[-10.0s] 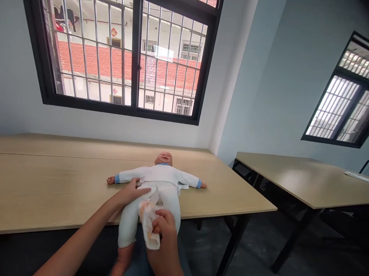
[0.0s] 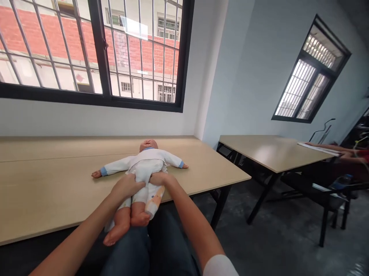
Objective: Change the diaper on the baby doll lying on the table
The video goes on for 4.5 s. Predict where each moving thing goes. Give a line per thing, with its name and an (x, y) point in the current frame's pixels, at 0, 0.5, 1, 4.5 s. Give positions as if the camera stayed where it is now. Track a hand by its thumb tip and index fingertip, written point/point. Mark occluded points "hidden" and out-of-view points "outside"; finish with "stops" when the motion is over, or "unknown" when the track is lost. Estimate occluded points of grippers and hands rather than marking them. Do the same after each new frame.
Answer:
baby doll in white outfit: (144, 169) (146, 167) (149, 164) (145, 161)
white diaper with orange print: (151, 199) (147, 201) (147, 201) (143, 172)
right hand: (143, 178)/(148, 174) (144, 173)/(147, 171) (164, 173)/(166, 165) (165, 162)/(165, 167)

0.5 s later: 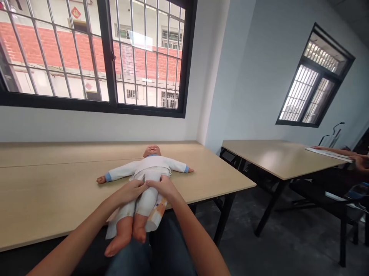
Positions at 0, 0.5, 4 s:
white diaper with orange print: (155, 213) (155, 213) (146, 179)
right hand: (146, 179)/(149, 177) (167, 179)/(169, 171) (168, 168)/(167, 173)

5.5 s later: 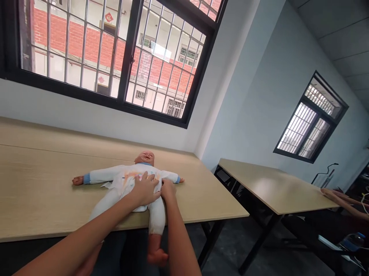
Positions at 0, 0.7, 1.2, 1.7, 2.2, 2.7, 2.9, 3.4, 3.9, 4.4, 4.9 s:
left hand: (161, 191)/(159, 184) (161, 193)/(158, 186) (160, 193)/(157, 186) (161, 193)/(157, 185) (161, 193)/(157, 185) (160, 193)/(157, 185) (161, 193)/(157, 185) (162, 191)/(157, 186) (156, 182)/(158, 181) (158, 185)/(163, 180) (161, 180)/(161, 183)

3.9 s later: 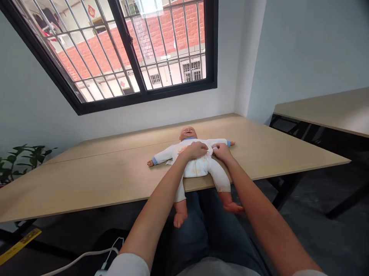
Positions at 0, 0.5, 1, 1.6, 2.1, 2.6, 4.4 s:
left hand: (206, 151)/(207, 151) (208, 154)/(211, 149) (210, 149)/(210, 151) (208, 149)/(209, 151) (205, 152)/(202, 141) (204, 152)/(201, 141) (203, 145)/(204, 143)

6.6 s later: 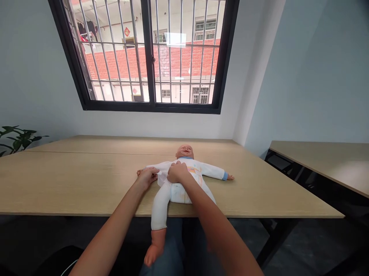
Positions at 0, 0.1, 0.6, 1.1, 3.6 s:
right hand: (169, 176)/(170, 175) (169, 176)/(170, 176) (168, 178)/(170, 166) (175, 165)/(174, 168) (170, 167)/(170, 168)

